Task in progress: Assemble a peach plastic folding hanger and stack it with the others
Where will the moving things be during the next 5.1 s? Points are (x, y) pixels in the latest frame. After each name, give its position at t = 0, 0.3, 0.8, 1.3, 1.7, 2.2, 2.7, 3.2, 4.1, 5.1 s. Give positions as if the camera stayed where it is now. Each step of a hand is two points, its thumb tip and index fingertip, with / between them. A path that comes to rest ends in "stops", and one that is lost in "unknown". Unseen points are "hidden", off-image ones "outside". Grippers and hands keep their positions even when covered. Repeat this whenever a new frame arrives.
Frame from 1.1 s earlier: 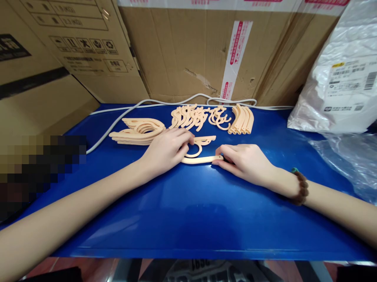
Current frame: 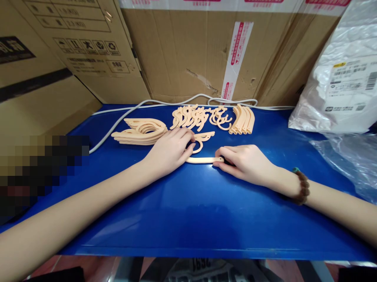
small curved peach hanger extension arm: hidden hidden hidden hidden (197, 100) (251, 131) (242, 133) (233, 147) (233, 156) (232, 157)
left hand: (194, 144)/(194, 143) (195, 143)/(193, 143) (212, 172)/(212, 153) (207, 164)/(208, 157) (208, 162)/(211, 154) (207, 162)/(209, 159) (207, 158)/(209, 154) (209, 158)/(211, 156) (208, 161)/(210, 158) (208, 160)/(210, 159)
right hand: (216, 164)/(219, 161) (214, 164)/(219, 160) (205, 119)/(209, 117) (193, 112)/(194, 112) (196, 107)/(200, 109) (243, 123)/(237, 132) (236, 135)/(237, 142) (229, 149)/(225, 152) (226, 159)/(224, 156) (224, 159)/(226, 151)

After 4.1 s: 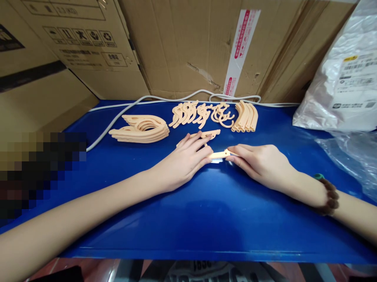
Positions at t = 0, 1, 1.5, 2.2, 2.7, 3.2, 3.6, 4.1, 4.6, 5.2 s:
peach plastic folding hanger: (200, 147) (199, 148) (200, 148) (200, 148) (200, 149) (200, 155) stops
small curved peach hanger extension arm: (237, 155) (236, 156) (237, 158) (238, 159) (239, 161) (245, 177) (237, 178) (234, 158) (215, 165) (213, 169)
left hand: (211, 160)/(212, 157) (211, 159)/(212, 158) (210, 161)/(211, 158) (211, 161)/(211, 159) (210, 161)/(211, 160) (206, 154)/(212, 143) (204, 151)/(207, 140) (203, 150)/(204, 136) (204, 149)/(204, 138) (197, 150)/(205, 139)
right hand: (230, 158)/(227, 155) (228, 158)/(230, 150) (229, 159)/(227, 152) (229, 160)/(228, 154) (229, 160)/(231, 157) (231, 198)/(232, 175) (225, 202)/(236, 184) (228, 186)/(233, 172) (226, 189)/(226, 170) (228, 182)/(219, 170)

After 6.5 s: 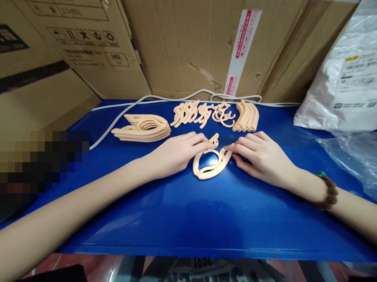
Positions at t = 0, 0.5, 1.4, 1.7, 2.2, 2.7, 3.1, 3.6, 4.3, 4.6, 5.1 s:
peach plastic folding hanger: (211, 157) (216, 161) (214, 146) (213, 141) (191, 122) (211, 150) (209, 150) (139, 113) (141, 121) stops
small curved peach hanger extension arm: (215, 166) (223, 172) hidden hidden hidden hidden hidden hidden hidden hidden hidden
left hand: (197, 150)/(215, 147) (199, 161)/(209, 155) (210, 165)/(214, 131) (208, 159)/(215, 125) (190, 139)/(190, 88) (207, 168)/(215, 134) (205, 164)/(216, 134) (138, 128)/(140, 99) (136, 134)/(142, 110) stops
right hand: (235, 155)/(228, 151) (227, 169)/(223, 151) (234, 151)/(235, 150) (240, 139)/(245, 152) (236, 144)/(227, 144) (235, 152)/(240, 161) (234, 154)/(239, 164) (231, 166)/(223, 154) stops

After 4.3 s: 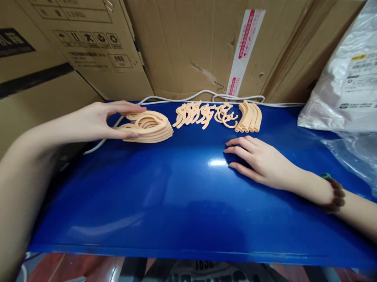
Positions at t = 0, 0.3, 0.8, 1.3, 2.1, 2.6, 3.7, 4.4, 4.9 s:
left hand: (138, 135)/(144, 112) (140, 136)/(146, 112) (140, 136)/(146, 112) (140, 136)/(145, 109) (140, 126)/(145, 108) (136, 117)/(139, 112) (137, 120)/(140, 113) (127, 117)/(131, 110) (130, 116)/(136, 112)

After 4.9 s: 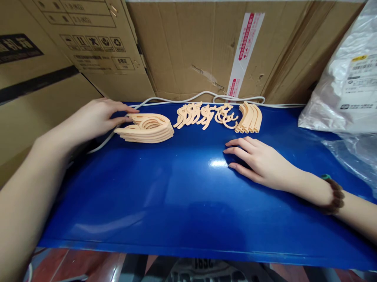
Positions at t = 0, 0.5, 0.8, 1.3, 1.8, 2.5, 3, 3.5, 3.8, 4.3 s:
left hand: (133, 117)/(138, 113) (132, 117)/(138, 112) (119, 108)/(123, 103) (138, 139)/(129, 132) (130, 140)/(130, 132) (135, 141)/(129, 135) (139, 140)/(131, 133) (160, 136)/(161, 126) (219, 166)/(218, 143) (217, 161)/(220, 144)

